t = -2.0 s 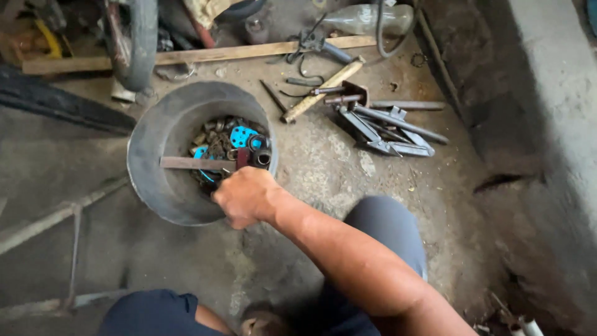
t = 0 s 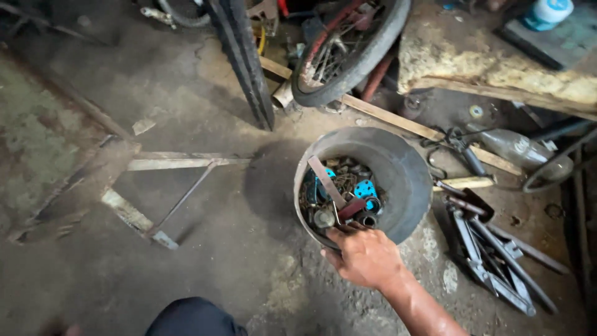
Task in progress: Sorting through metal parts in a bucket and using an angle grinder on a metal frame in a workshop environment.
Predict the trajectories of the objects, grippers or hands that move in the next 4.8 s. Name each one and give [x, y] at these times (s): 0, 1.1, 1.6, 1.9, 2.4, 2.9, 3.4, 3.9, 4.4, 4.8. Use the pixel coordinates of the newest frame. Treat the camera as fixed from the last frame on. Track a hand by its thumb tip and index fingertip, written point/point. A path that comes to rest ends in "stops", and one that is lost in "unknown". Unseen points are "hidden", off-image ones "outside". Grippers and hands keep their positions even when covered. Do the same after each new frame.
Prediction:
gray bucket of metal parts: [362, 189] [363, 188] [365, 187] [371, 210] [375, 226] [377, 229] [379, 239] [375, 239] [378, 237] [378, 235]
try square with red handle: [338, 196] [338, 196] [338, 196] [338, 196] [338, 196] [338, 196] [339, 222] [356, 240] stops
right hand: [325, 254]/[329, 234] [321, 250]/[329, 225] [321, 252]/[327, 234] [323, 280]/[333, 263] [326, 303]/[329, 270] [325, 309]/[329, 267] [330, 225]/[333, 203] [352, 276]/[347, 267] [353, 278]/[350, 272] [350, 279]/[342, 266]

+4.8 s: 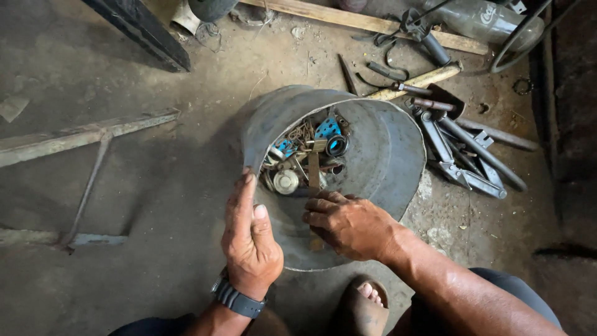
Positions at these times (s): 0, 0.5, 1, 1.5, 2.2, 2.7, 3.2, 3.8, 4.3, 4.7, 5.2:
gray bucket of metal parts: [332, 175] [330, 176] [330, 171] [328, 163] [304, 129] [303, 127] [307, 128] [310, 130] [305, 126] stops
try square with red handle: [314, 181] [313, 181] [311, 178] [305, 177] [298, 155] stops
left hand: [257, 212]/[251, 180] [254, 206]/[247, 173] [248, 193]/[243, 160] [243, 177]/[237, 146] [232, 119]/[219, 96] [236, 121]/[220, 102] [233, 122]/[221, 100] [237, 119]/[226, 98] [235, 120]/[223, 100] [232, 119]/[219, 100] [231, 119]/[217, 101]
right hand: [313, 231]/[302, 218] [309, 233]/[302, 219] [309, 226]/[303, 213] [306, 218]/[304, 207] [287, 168]/[288, 153] [269, 220]/[266, 181] [270, 211]/[268, 173] [268, 208]/[271, 173] [259, 211]/[268, 177] [258, 208]/[279, 178] [262, 210]/[276, 168]

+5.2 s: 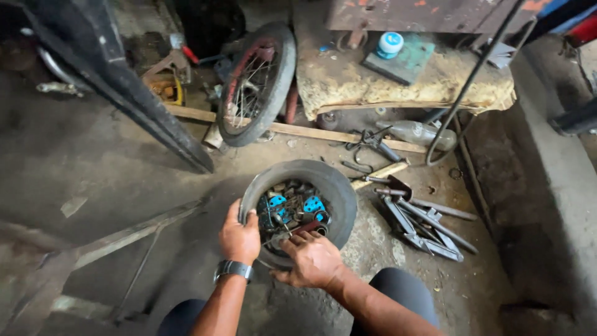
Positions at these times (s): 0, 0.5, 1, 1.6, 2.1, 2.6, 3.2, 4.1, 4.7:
right hand: [274, 273]/[282, 244] [275, 273]/[282, 238] [282, 276]/[286, 250] [300, 263]/[301, 250] [299, 271]/[304, 258] [299, 272]/[303, 255] [299, 273]/[302, 257] stops

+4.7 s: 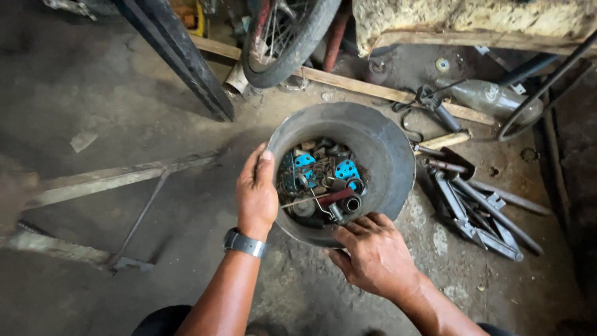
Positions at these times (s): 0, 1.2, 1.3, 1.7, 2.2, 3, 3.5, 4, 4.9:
left hand: [266, 155]/[268, 144] [483, 296]/[477, 291] [472, 296]/[464, 291] [447, 282]/[445, 266] [384, 230]/[388, 228] [280, 185]/[266, 162] [290, 189]/[266, 163] [282, 201]/[265, 163] [294, 189]/[266, 163]
right hand: [326, 252]/[336, 236] [381, 301]/[375, 267] [374, 294]/[367, 262] [396, 261]/[393, 253] [336, 276]/[344, 255] [319, 262]/[326, 232] [318, 261]/[325, 233] [317, 261]/[323, 235] [320, 251]/[326, 238]

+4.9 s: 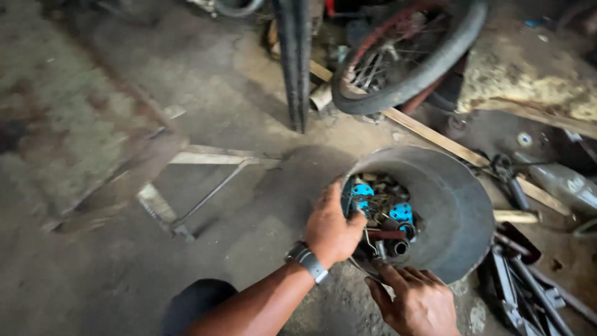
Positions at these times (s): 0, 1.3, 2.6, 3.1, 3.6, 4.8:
gray bucket of metal parts: [415, 217] [408, 212] [385, 211] [385, 210] [404, 214] [404, 214]
left hand: [360, 213]/[341, 180] [354, 200]/[342, 178] [355, 214]/[359, 197] [354, 235]/[347, 189] unknown
right hand: [371, 280]/[380, 269] [372, 277]/[379, 262] [364, 258]/[356, 258] [371, 289]/[374, 280] outside unknown

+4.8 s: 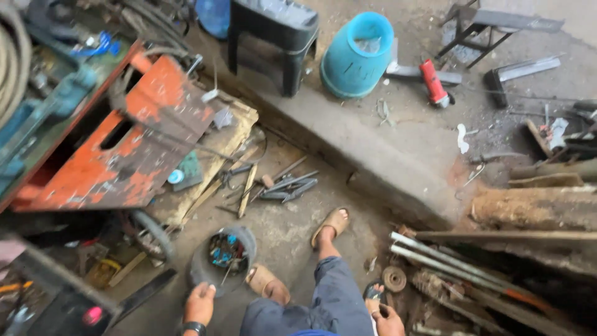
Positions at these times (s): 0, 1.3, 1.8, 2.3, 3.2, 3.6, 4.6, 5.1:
left hand: [214, 285]/[207, 281] [300, 111]/[293, 113] [335, 0]/[325, 8] [402, 2]/[384, 12] outside outside outside outside
right hand: [373, 312]/[379, 304] [446, 197]/[452, 199] unknown

